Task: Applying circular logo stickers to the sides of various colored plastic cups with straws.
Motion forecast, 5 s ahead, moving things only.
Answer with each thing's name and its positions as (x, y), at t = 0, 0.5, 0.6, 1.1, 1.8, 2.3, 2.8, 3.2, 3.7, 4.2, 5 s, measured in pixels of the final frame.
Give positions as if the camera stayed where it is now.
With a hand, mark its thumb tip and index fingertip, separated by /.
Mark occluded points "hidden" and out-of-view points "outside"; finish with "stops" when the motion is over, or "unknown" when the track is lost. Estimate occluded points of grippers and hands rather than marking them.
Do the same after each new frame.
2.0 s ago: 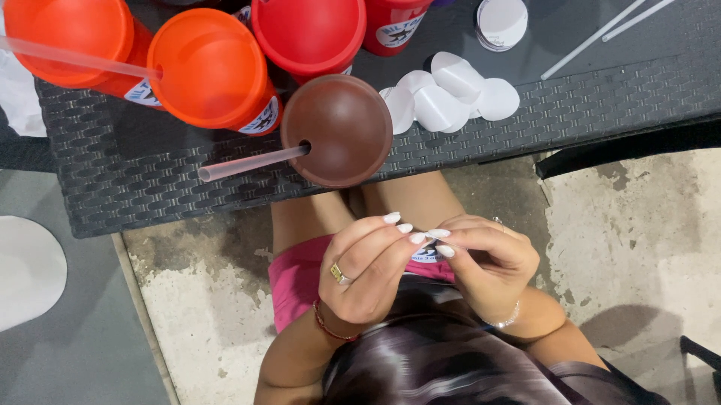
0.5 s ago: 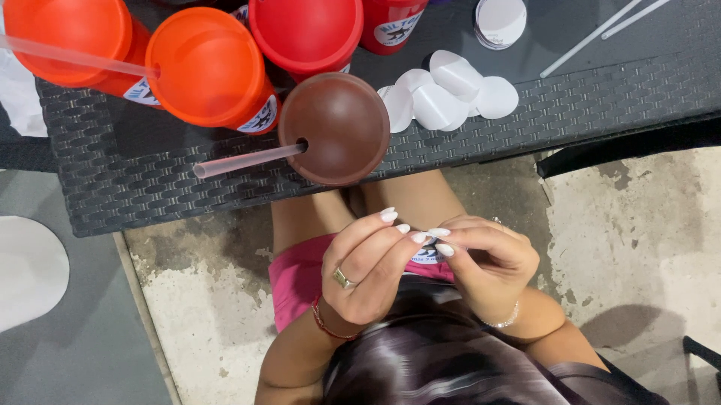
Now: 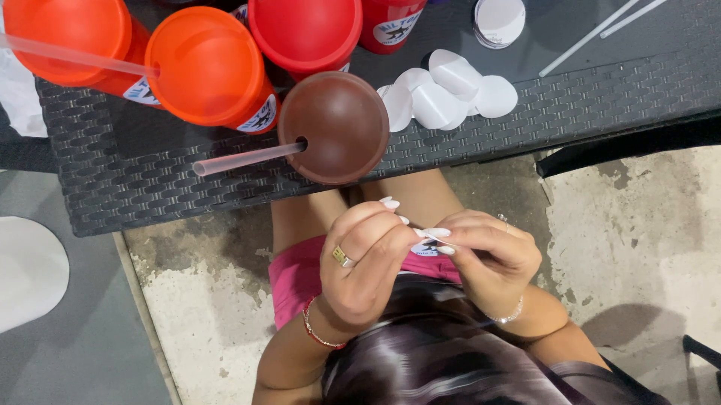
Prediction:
brown plastic cup with lid and straw: (333, 128) (333, 128) (333, 128) (333, 128) (333, 128) (333, 128) (315, 135) (321, 134) (322, 136) (340, 168) (391, 148)
round Milton logo sticker: (426, 244) (435, 251) (434, 247) (423, 235) (427, 216) (412, 214) (390, 213) (355, 189) (355, 187) (367, 221) (374, 209)
white sticker backing paper: hidden hidden hidden (430, 230) (458, 118) stops
left hand: (415, 234)/(417, 235) (425, 234)/(429, 248) (424, 248)/(433, 249) (417, 257)/(434, 249) (398, 214)/(396, 213) (312, 202)/(246, 205) (345, 176)/(282, 109) (325, 166)/(285, 107) (355, 195)/(278, 108) (352, 210)/(295, 139) (294, 222)/(293, 211)
right hand: (439, 243)/(439, 242) (430, 241)/(424, 241) (429, 238)/(422, 239) (439, 226)/(427, 226) (476, 183)/(462, 169) (430, 212)/(437, 214) (402, 208)/(410, 209) (363, 188)/(373, 191) (358, 184)/(371, 190) (394, 193)/(371, 125) (392, 219)/(382, 169)

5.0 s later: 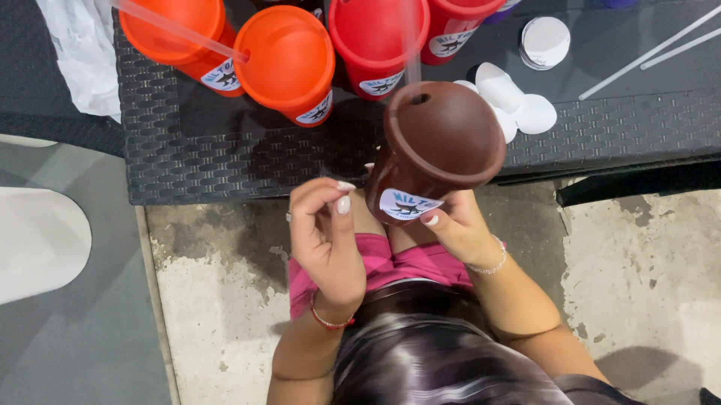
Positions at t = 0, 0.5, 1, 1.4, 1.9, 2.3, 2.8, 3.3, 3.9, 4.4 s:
brown plastic cup with lid and straw: (434, 146) (447, 160) (452, 158) (455, 176) (449, 154) (452, 162) (456, 139) (445, 174) (429, 181) (419, 179)
round Milton logo sticker: (408, 205) (397, 200) (403, 202) (398, 206) (405, 202) (402, 203) (418, 195) (415, 230) (428, 239) (424, 231)
left hand: (345, 199)/(344, 190) (381, 198)/(375, 184) (385, 193)/(376, 191) (389, 198)/(379, 190) (382, 190)/(372, 192) (383, 192)/(320, 162) (386, 186)/(331, 192) (416, 229)/(339, 122) (426, 241)/(363, 134) (405, 217)/(344, 131)
right hand: (425, 216)/(419, 168) (400, 220)/(414, 172) (391, 225)/(405, 169) (390, 221)/(396, 164) (408, 216)/(412, 181) (408, 219)/(422, 178) (416, 219)/(433, 169) (422, 254)/(418, 198) (459, 238)/(419, 173) (455, 220)/(409, 160)

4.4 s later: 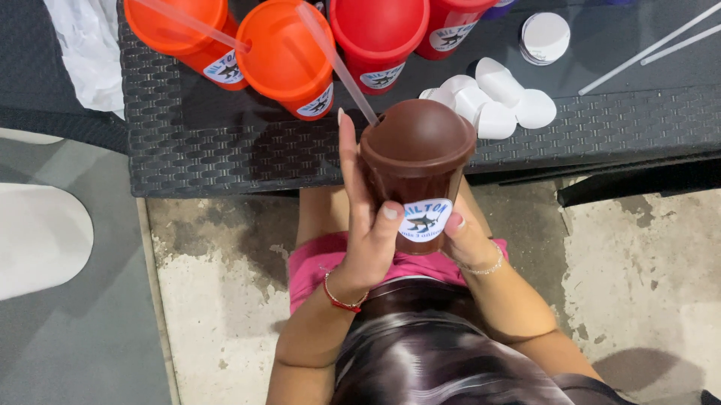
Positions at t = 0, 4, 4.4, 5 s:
brown plastic cup with lid and straw: (418, 166) outside outside outside
red plastic cup with lid and straw: hidden hidden outside (383, 123)
round Milton logo sticker: (424, 219) outside outside outside
left hand: (404, 203)/(345, 120) outside outside (408, 164)/(337, 124)

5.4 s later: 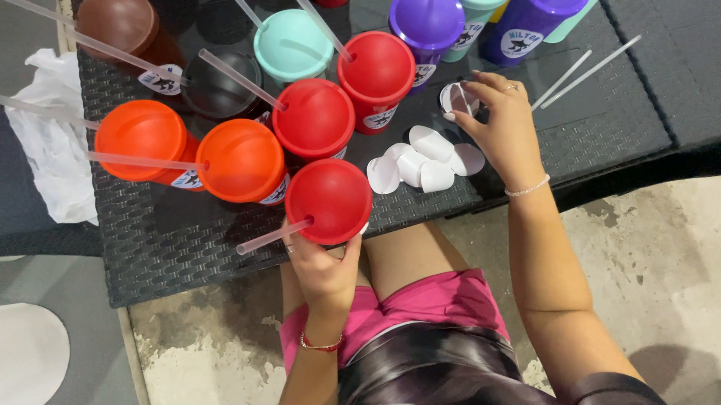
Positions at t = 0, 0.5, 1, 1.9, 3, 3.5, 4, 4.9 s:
round Milton logo sticker: (457, 98) (458, 96) (488, 77) (417, 265) (423, 280) stops
left hand: (359, 222)/(294, 204) (361, 217)/(300, 203) (358, 219)/(290, 211) (395, 266)/(391, 264) (404, 268)/(403, 264) (403, 274)/(403, 269) (405, 278)/(406, 269) (407, 265)/(399, 265)
right hand: (453, 110)/(464, 85) (464, 104)/(464, 94) (500, 100)/(493, 75) (415, 260)/(412, 257) (419, 270)/(413, 266) (419, 271)/(410, 269) stops

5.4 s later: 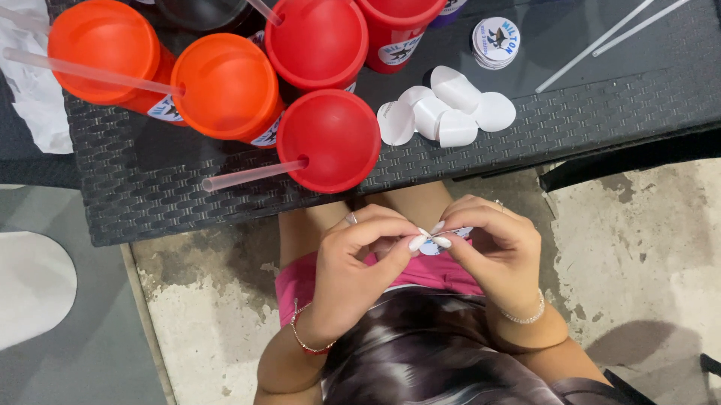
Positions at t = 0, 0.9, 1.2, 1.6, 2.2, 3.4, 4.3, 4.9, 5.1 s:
round Milton logo sticker: (439, 240) (449, 238) (445, 239) (445, 232) (445, 248) (450, 253) (450, 254) (438, 245) (429, 242)
left hand: (420, 239)/(421, 235) (424, 237)/(429, 236) (423, 234)/(426, 235) (418, 242)/(420, 239) (424, 248)/(430, 249) (435, 252)/(431, 250) (429, 250)/(431, 249) (428, 233)/(432, 252) (430, 241)/(440, 253)
right hand: (434, 236)/(442, 234) (439, 232)/(448, 229) (438, 234)/(444, 230) (448, 231)/(457, 229) (453, 254)/(453, 248) (461, 257)/(459, 256) (457, 256)/(458, 253) (473, 244)/(445, 245) (441, 241)/(436, 242)

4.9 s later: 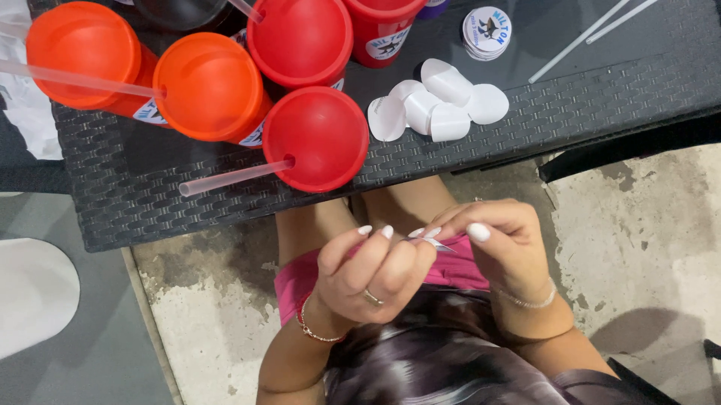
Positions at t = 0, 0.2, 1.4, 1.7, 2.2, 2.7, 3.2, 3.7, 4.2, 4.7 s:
red plastic cup with lid and straw: (315, 138) (315, 138) (315, 138) (315, 138) (315, 138) (315, 138) (319, 143) (321, 140) (320, 151) (344, 169)
round Milton logo sticker: (430, 241) (421, 238) (413, 213) (412, 236) (440, 217) (409, 229) (361, 204) (350, 190) (354, 198) (361, 222)
white sticker backing paper: hidden hidden (429, 214) (436, 201) (456, 116) stops
left hand: (420, 229)/(424, 248) (422, 237)/(433, 249) (424, 208)/(429, 220) (428, 226)/(430, 229) (407, 210)/(411, 211) (335, 197)/(249, 183) (325, 181)/(278, 130) (318, 180)/(279, 124) (353, 203)/(285, 135) (352, 219)/(286, 144)
right hand: (465, 239)/(438, 240) (434, 237)/(429, 238) (437, 206)/(427, 206) (453, 179)/(448, 182) (492, 146)/(478, 138) (424, 220)/(430, 218) (368, 199)/(378, 195) (357, 184)/(367, 181) (354, 192)/(369, 189) (374, 198)/(365, 132)

